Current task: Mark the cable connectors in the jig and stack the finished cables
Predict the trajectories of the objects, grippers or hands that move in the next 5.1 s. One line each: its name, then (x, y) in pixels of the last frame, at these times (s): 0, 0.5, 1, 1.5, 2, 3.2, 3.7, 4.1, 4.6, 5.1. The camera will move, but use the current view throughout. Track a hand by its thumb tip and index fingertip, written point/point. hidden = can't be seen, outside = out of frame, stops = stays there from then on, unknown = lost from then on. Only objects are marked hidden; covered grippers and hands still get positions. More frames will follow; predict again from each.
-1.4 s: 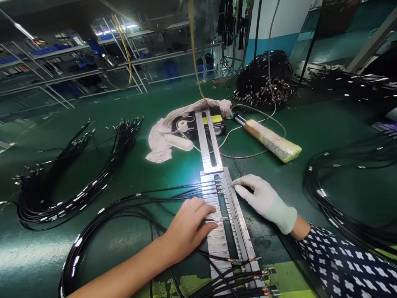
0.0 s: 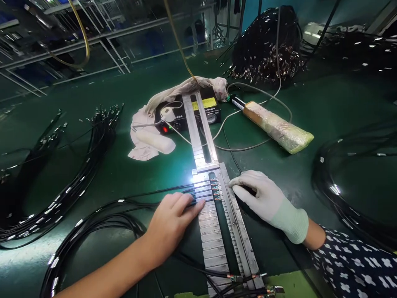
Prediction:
black cable with metal connector: (195, 199) (193, 200) (184, 211) hidden hidden hidden hidden hidden hidden hidden
black cable with metal connector: (198, 267) (198, 267) (198, 271) (190, 207) (192, 208) hidden hidden hidden hidden hidden
black cable with metal connector: hidden hidden hidden hidden hidden (99, 226) (152, 220) (169, 227) (189, 223) (191, 224)
left hand: (190, 209)/(204, 202) (202, 215)/(216, 202) (202, 281)/(206, 283) (190, 215)/(203, 209) (190, 218)/(204, 207) (94, 234)/(102, 228) (153, 225)/(159, 217) (169, 233)/(174, 233) (199, 220)/(198, 226) (204, 221)/(205, 220)
right hand: (235, 186)/(230, 189) (234, 184)/(229, 186) (239, 194)/(233, 195) (238, 192)/(232, 194) (237, 190)/(232, 193) (225, 185)/(222, 179) (229, 193)/(225, 186) (230, 201)/(223, 198) (229, 211)/(228, 216) (233, 214)/(235, 220)

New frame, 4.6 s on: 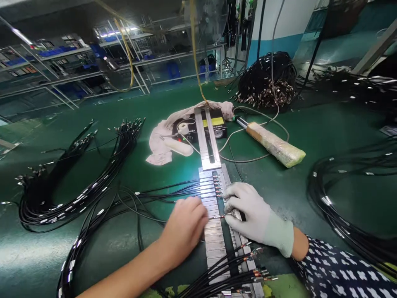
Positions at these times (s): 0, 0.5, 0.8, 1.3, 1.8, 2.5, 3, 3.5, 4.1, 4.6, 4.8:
black cable with metal connector: (195, 219) (197, 219) (185, 221) (197, 222) (196, 199) (197, 201) (191, 205) hidden hidden hidden hidden
black cable with metal connector: (181, 236) (181, 236) (181, 236) (181, 236) (181, 236) (181, 236) (178, 237) (197, 208) (199, 205) stops
left hand: (204, 218)/(203, 224) (208, 219)/(209, 219) (160, 226)/(168, 216) (197, 227)/(204, 225) (193, 201)/(204, 199) (192, 208)/(205, 203) (183, 235)/(191, 232) (200, 209)/(211, 207) (202, 211)/(213, 206) (210, 212)/(222, 206) (210, 210)/(220, 206)
right hand: (230, 213)/(230, 216) (234, 215)/(235, 218) (230, 213)/(230, 216) (242, 204)/(236, 198) (241, 202)/(236, 196) (241, 202)/(235, 196) (240, 202)/(236, 198) (241, 200)/(237, 198) stops

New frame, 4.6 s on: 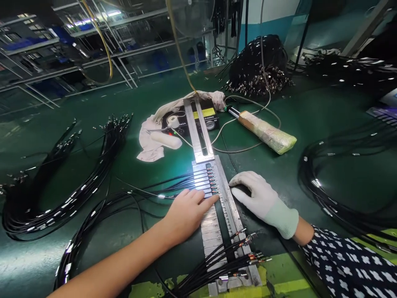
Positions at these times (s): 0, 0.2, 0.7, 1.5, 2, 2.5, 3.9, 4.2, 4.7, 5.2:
black cable with metal connector: (194, 199) (194, 198) (196, 196) (196, 193) (195, 196) (183, 205) hidden hidden hidden hidden
black cable with metal connector: hidden hidden hidden hidden hidden (166, 295) (190, 205) (192, 203) (181, 212) (181, 212)
bundle of black cables: (79, 236) (79, 236) (79, 236) (79, 236) (79, 236) (79, 236) (79, 236) (79, 236) (79, 236) outside
left hand: (206, 204)/(217, 197) (206, 202)/(216, 197) (206, 203)/(216, 195) (210, 196)/(215, 193) (206, 218)/(214, 200) outside/(176, 291) (192, 208)/(205, 203) (192, 210)/(204, 204) (187, 288)/(190, 243) outside
right hand: (235, 189)/(232, 189) (236, 189)/(232, 189) (235, 189)/(233, 189) (231, 186)/(229, 184) (230, 186)/(228, 184) (230, 188)/(228, 187) (231, 189)/(227, 186) (225, 195)/(224, 182) (226, 199)/(224, 184) (227, 196)/(226, 185)

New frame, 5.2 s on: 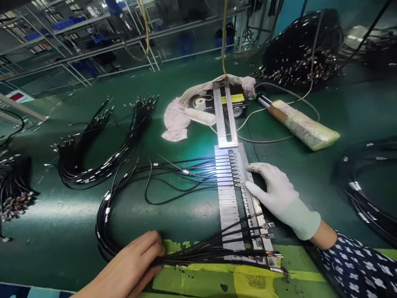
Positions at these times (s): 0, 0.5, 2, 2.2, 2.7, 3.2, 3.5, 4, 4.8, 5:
bundle of black cables: (109, 244) (112, 238) (130, 196) stops
black cable with metal connector: hidden hidden (220, 196) (221, 192) (218, 202) (217, 193) (214, 194) (224, 189) hidden hidden
black cable with metal connector: hidden hidden (225, 211) (225, 211) (225, 211) (225, 211) (225, 211) (224, 191) stops
left hand: (156, 267)/(168, 251) (160, 271)/(166, 246) (222, 202)/(229, 202) (240, 202)/(244, 193) (192, 208)/(194, 203) (192, 206)/(193, 203) (199, 209)/(205, 196) (217, 198)/(224, 196) (217, 198)/(229, 195) (211, 201)/(228, 194)
right hand: (247, 181)/(248, 171) (243, 170)/(238, 163) (260, 176)/(255, 173) (258, 187)/(256, 187) (253, 197)/(254, 199) (253, 195)/(253, 199) (258, 188)/(256, 181) (261, 178)/(256, 176) stops

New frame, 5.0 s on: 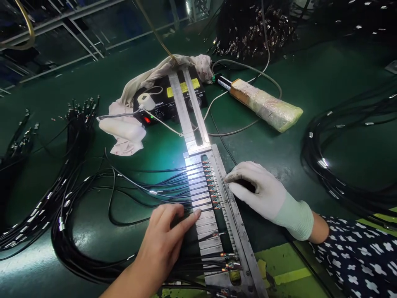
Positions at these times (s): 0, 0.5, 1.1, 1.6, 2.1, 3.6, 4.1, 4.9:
black cable with metal connector: (198, 240) (192, 240) (194, 221) (196, 218) (191, 221) hidden hidden hidden
black cable with metal connector: hidden hidden (202, 257) (202, 257) (195, 261) (191, 229) hidden hidden
black cable with metal connector: hidden hidden hidden hidden hidden (195, 265) (197, 235) (197, 232)
left hand: (183, 225)/(201, 212) (190, 246)/(194, 249) (192, 229)/(197, 229) (188, 234)/(206, 219) (195, 262)/(199, 259) (191, 265)/(202, 251) (182, 247)/(206, 232) (181, 246)/(204, 233)
right hand: (232, 182)/(227, 185) (233, 190)/(229, 193) (232, 188)/(228, 191) (232, 187)/(229, 191) (238, 195)/(234, 199) stops

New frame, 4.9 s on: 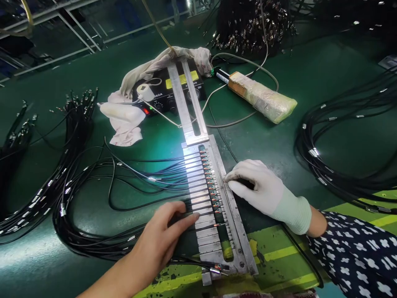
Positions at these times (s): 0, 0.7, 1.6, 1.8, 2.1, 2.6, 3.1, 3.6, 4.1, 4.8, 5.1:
black cable with metal connector: (198, 229) (195, 223) (191, 224) (191, 224) (191, 224) hidden hidden hidden hidden hidden hidden
black cable with metal connector: (195, 262) (195, 262) (190, 263) (189, 263) (183, 261) (195, 248) (190, 250) (194, 238) (195, 231) (191, 232) (183, 227)
black cable with metal connector: hidden hidden hidden hidden (189, 268) (190, 269) (190, 270) (190, 270) (190, 270) (190, 270) (179, 257)
left hand: (177, 228)/(199, 217) (186, 233)/(195, 225) (181, 269)/(192, 265) (181, 266)/(191, 268) (182, 260)/(182, 267) (209, 250)/(217, 248) (170, 257)/(180, 250) (186, 247)/(197, 239) (187, 250)/(204, 230) (174, 249)/(190, 233) (147, 268)/(158, 262)
right hand: (230, 181)/(228, 185) (229, 180)/(226, 183) (229, 207)/(223, 188) (229, 205)/(223, 188) (229, 204)/(224, 188) (221, 257)/(225, 243) (213, 260)/(217, 257) (233, 212)/(226, 204) (234, 199)/(228, 199) (223, 197)/(216, 184) (220, 190)/(217, 176)

